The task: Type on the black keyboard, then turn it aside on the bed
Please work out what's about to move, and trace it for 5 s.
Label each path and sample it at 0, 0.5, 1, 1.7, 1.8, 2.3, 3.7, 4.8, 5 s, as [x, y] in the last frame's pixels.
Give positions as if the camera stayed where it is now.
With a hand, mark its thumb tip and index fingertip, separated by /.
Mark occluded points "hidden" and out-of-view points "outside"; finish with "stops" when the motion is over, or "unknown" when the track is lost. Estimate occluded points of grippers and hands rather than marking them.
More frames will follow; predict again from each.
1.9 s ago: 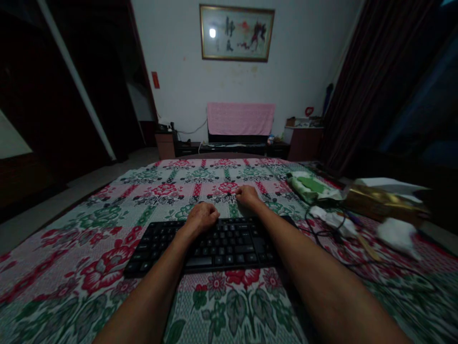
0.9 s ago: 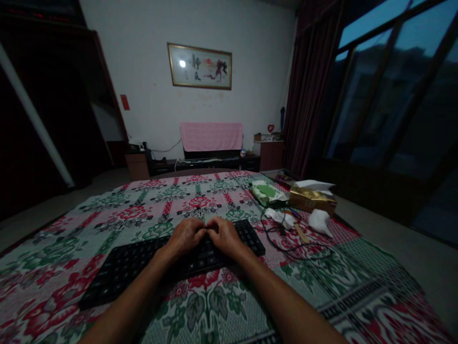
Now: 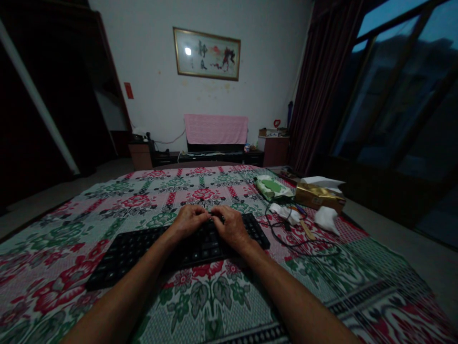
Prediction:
black keycap: [210, 215] [216, 215] [217, 216] [222, 215] [215, 216] [203, 220] hidden hidden hidden
left hand: [209, 216]/[208, 220] [191, 222]/[191, 225] [192, 221]/[186, 229] [200, 220]/[198, 227] [199, 221]/[198, 227] [200, 220]/[201, 222] stops
right hand: [217, 217]/[211, 213] [220, 218]/[217, 215] [222, 219]/[220, 216] [226, 217]/[224, 215] [220, 217]/[217, 215] [207, 223]/[205, 221] stops

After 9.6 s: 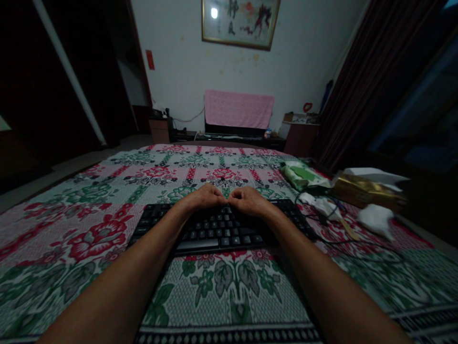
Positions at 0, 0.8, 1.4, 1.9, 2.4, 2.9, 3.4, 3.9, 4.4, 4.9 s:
left hand: [227, 203]/[220, 209] [228, 202]/[226, 205] [227, 203]/[226, 205] [227, 204]/[226, 206] [227, 206]/[224, 209] [228, 205]/[223, 208] [227, 206]/[225, 208] [227, 206]/[225, 208] [229, 203]/[226, 206] [217, 198]/[216, 201]

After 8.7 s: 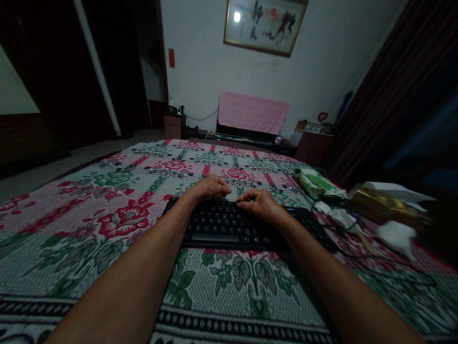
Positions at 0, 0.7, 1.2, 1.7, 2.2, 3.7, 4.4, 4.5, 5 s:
left hand: [232, 191]/[228, 195] [236, 204]/[229, 206] [234, 204]/[229, 205] [235, 204]/[228, 206] stops
right hand: [240, 204]/[239, 202] [239, 207]/[239, 205] [238, 204]/[238, 206] [239, 206]/[239, 206] [239, 205]/[238, 207] [240, 205]/[242, 209] [243, 206]/[247, 210] [243, 207]/[246, 211] [243, 206]/[243, 208]

